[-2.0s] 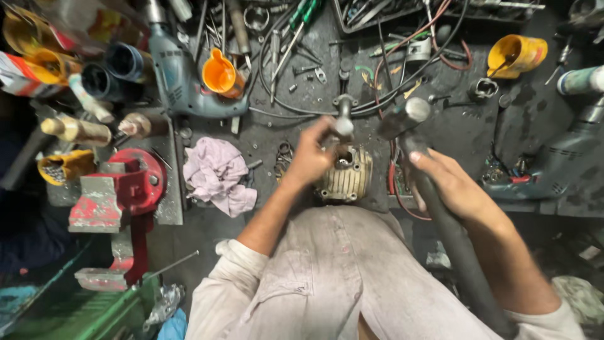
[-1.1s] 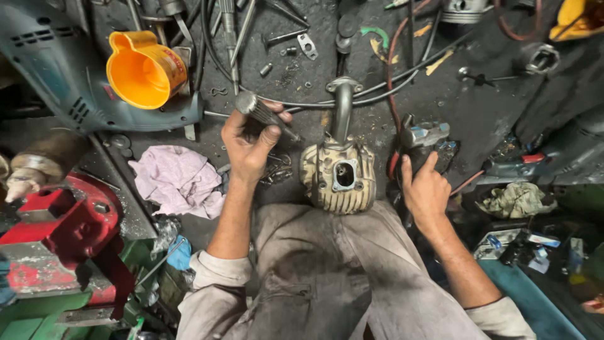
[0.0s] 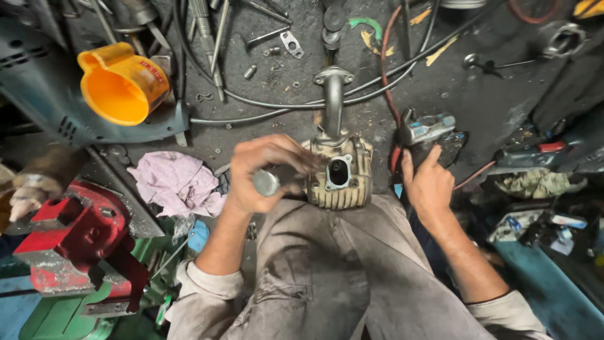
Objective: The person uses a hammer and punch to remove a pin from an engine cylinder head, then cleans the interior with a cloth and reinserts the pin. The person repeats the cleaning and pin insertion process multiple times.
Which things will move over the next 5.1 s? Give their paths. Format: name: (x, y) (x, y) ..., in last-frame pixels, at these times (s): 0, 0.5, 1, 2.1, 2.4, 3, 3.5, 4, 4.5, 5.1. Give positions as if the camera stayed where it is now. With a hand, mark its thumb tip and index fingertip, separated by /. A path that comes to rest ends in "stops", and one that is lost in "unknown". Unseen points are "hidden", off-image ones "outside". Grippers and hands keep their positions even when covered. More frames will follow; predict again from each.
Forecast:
steel hammer with long dark handle: (424, 161) (423, 168) (449, 243) outside (437, 303) outside (484, 301) (436, 288) outside (456, 269)
ribbed steel punch: (274, 179) (349, 189) (353, 165) (351, 148) (343, 154) (353, 150) (351, 156) (347, 163) (348, 152) (337, 150)
left hand: (306, 180)/(302, 167) (333, 190)/(350, 179) (339, 171)/(347, 160) (338, 160)/(344, 149) (341, 160)/(351, 153) (330, 158)/(347, 147) (336, 168)/(348, 162) stops
right hand: (404, 155)/(440, 145) (410, 153)/(434, 141) (430, 207)/(417, 204) outside (398, 269)/(401, 267) outside (468, 285)/(454, 263) (399, 255)/(401, 248) outside (430, 224)/(422, 225)

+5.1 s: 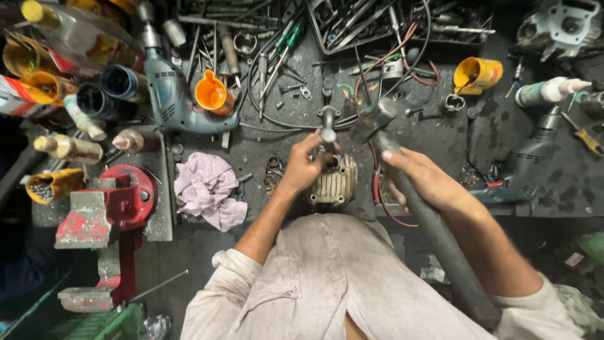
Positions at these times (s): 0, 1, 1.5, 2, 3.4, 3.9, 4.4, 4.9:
steel hammer with long dark handle: (420, 203) (388, 175) (398, 188) (397, 185) (388, 178) (389, 180) (412, 193) (409, 196)
ribbed steel punch: (327, 140) (275, 117) (275, 113) (275, 114) (330, 155) (333, 151) stops
left hand: (327, 155)/(333, 147) (277, 119)/(275, 117) (277, 115)/(274, 115) (277, 117)/(274, 114) (325, 153)/(335, 141) (331, 158)/(341, 144) (333, 159)/(341, 147) (335, 158)/(343, 149)
right hand: (388, 156)/(388, 172) (375, 174)/(393, 161) (382, 190)/(406, 169) (380, 187)/(408, 164) (375, 171)/(393, 162) (375, 167)/(390, 159) (401, 167)/(394, 164) (386, 170)/(375, 153)

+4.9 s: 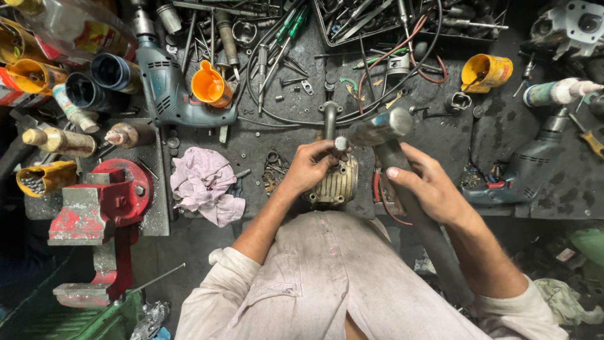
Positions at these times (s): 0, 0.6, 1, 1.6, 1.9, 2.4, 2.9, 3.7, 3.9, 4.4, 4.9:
steel hammer with long dark handle: (415, 203) (489, 132) (418, 208) (423, 197) (410, 196) stops
ribbed steel punch: (339, 147) (340, 147) (338, 148) (306, 56) (306, 64) stops
finned engine cylinder head with intake pipe: (333, 177) (333, 177) (333, 177) (333, 177) (335, 176) (345, 155) (323, 166) stops
pin-like steel engine valve: (418, 111) (418, 111) (418, 111) (418, 111) (418, 111) (433, 111) (356, 150) (329, 162) (332, 163) (329, 167) (326, 168)
left hand: (336, 156)/(345, 147) (333, 156)/(340, 147) (334, 155)/(340, 148) (327, 95)/(316, 87) (345, 129)/(322, 110) (333, 205)/(311, 199) (301, 237)/(303, 221) (306, 185)/(308, 173) (308, 185)/(312, 173) (308, 188)/(308, 179) (305, 190)/(306, 178)
right hand: (391, 174)/(380, 154) (459, 147)/(444, 105) (387, 162)/(379, 168) (410, 173)/(430, 165) (430, 120)/(450, 105) (435, 121)/(443, 121) (348, 169)/(361, 151) (326, 173)/(333, 168) (328, 180)/(332, 173) (332, 187)/(332, 177) (321, 185)/(326, 180)

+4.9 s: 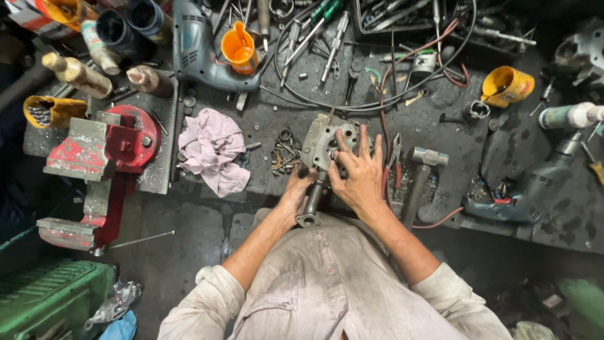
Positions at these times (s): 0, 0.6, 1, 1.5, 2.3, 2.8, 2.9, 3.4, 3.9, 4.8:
right hand: (331, 162)/(337, 159) (334, 163)/(340, 147) (335, 163)/(337, 144) (335, 159)/(333, 136) (338, 153)/(346, 147) (332, 157)/(341, 154) stops

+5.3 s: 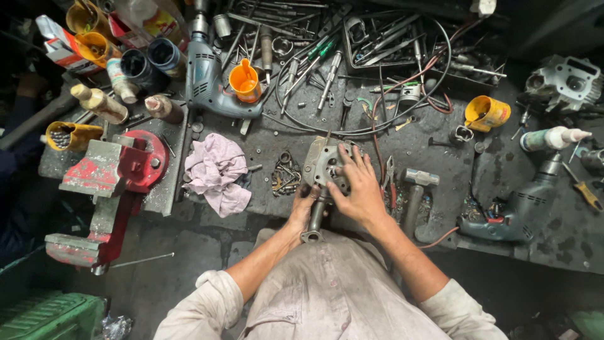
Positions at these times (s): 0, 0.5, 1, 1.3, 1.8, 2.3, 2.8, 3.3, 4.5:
right hand: (329, 186)/(338, 175) (326, 179)/(336, 172) (330, 181)/(338, 176) (337, 179)/(341, 169) (331, 179)/(337, 172) (334, 173)/(338, 167) (336, 176)/(338, 167) stops

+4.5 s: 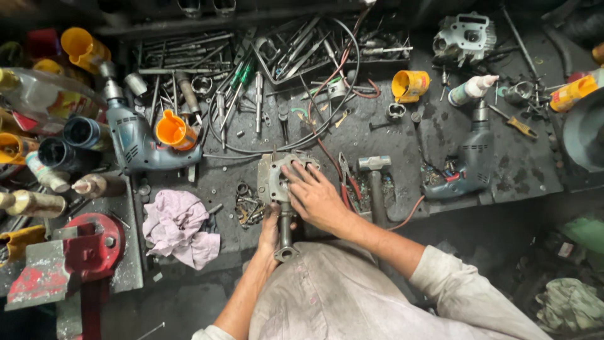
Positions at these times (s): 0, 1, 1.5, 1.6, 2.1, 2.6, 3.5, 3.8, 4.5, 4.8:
pin-like steel engine valve: hidden (289, 179) (289, 182) (290, 183) (289, 184) (290, 183) (301, 152) (305, 141) (292, 175) (290, 173)
left hand: (273, 201)/(284, 200) (277, 198)/(285, 193) (279, 200)/(290, 196) (279, 198)/(290, 196) (280, 200)/(291, 196) (278, 199)/(289, 196) (277, 200)/(286, 192) (282, 195)/(288, 191) stops
right hand: (291, 195)/(292, 187) (289, 188)/(292, 180) (294, 189)/(293, 181) (293, 190)/(292, 180) (293, 191)/(292, 182) (294, 194)/(292, 186) (292, 191)/(282, 175) (303, 152)/(302, 134) (304, 182)/(296, 180) (299, 181)/(294, 175)

